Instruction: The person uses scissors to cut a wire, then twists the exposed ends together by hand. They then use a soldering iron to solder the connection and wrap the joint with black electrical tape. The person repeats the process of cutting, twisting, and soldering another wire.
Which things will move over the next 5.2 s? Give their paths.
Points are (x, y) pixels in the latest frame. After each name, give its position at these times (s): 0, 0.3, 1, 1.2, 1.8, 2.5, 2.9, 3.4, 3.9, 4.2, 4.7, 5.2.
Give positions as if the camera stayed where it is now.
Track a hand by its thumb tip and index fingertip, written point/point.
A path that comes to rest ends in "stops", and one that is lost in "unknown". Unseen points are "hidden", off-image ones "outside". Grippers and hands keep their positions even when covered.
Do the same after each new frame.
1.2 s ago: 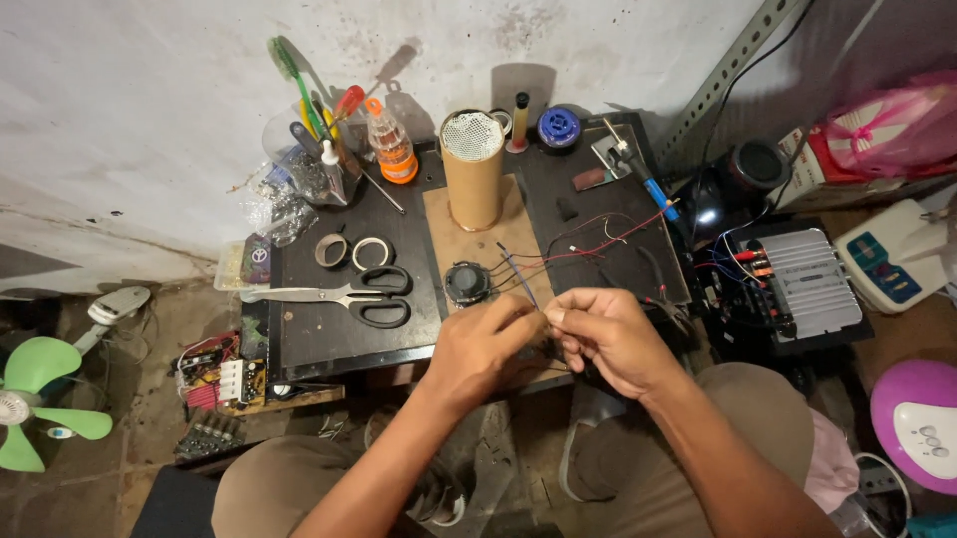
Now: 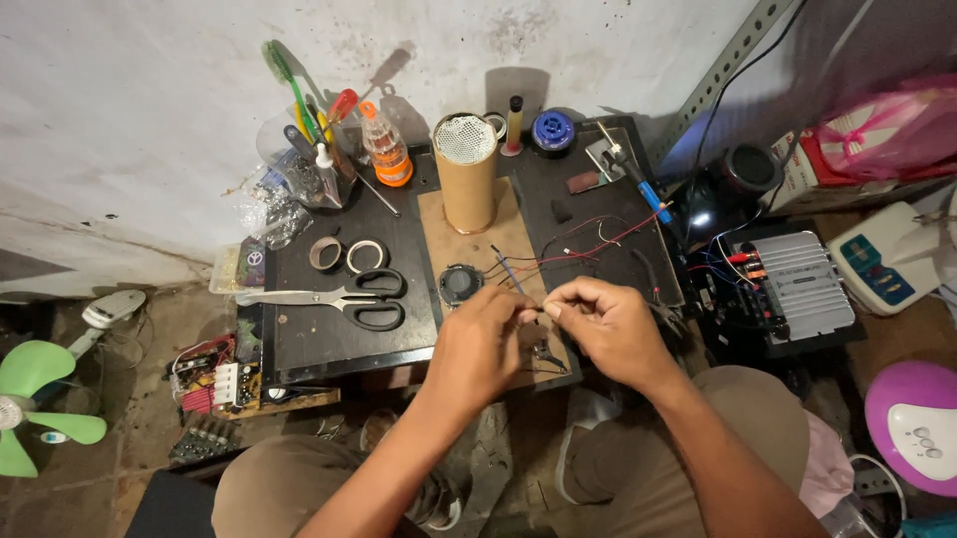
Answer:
thin black wire: (540, 309) (537, 302) (537, 305) (536, 309) (534, 302) (541, 300) (545, 299) (543, 299) (539, 290) (541, 292) (539, 294) (541, 300)
left hand: (527, 310)/(531, 311) (521, 302)/(525, 312) (531, 299)/(537, 311) (528, 299)/(534, 310) (525, 294)/(526, 301) (528, 297)/(527, 304) (546, 310)/(548, 298) (542, 311)/(544, 303) (527, 300)/(530, 297) (533, 302)/(531, 296) (527, 295)/(533, 296) (533, 300)/(535, 303)
right hand: (555, 309)/(545, 306) (555, 298)/(547, 297) (547, 305)/(543, 300) (547, 308)/(541, 304) (541, 308)/(537, 301) (539, 305)/(535, 301) (550, 299)/(545, 299) (552, 301)/(545, 299) (549, 290)/(543, 282) (551, 290)/(547, 288) (548, 292)/(542, 291) (548, 308)/(540, 308)

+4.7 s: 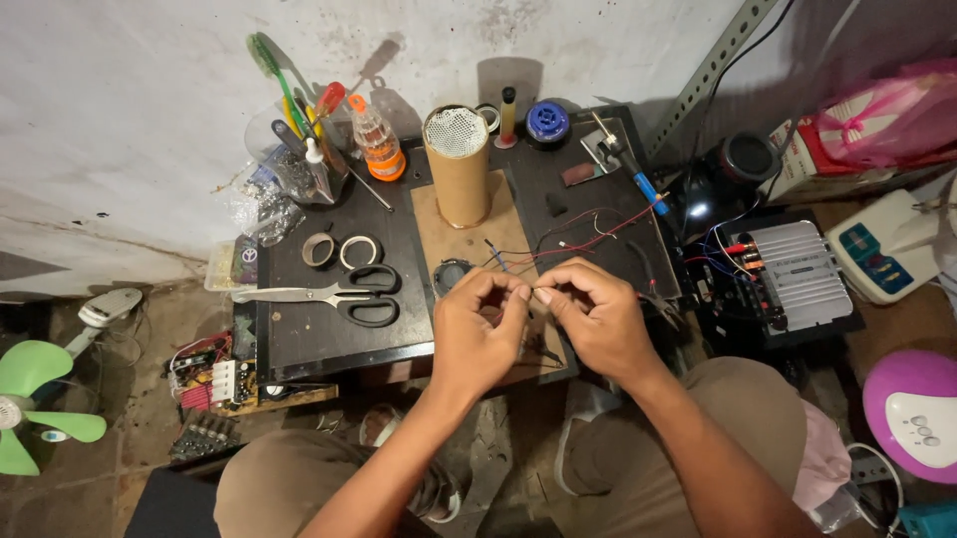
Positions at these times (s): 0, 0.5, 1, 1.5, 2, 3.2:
left hand: (521, 290)/(527, 291) (526, 295)/(528, 297) (546, 312)/(547, 304) (530, 297)/(537, 295) (535, 303)/(544, 300) (534, 303)/(537, 305)
right hand: (542, 286)/(536, 286) (542, 302)/(534, 303) (550, 305)/(543, 307) (549, 302)/(542, 293) (554, 293)/(547, 299) (546, 295)/(541, 296)

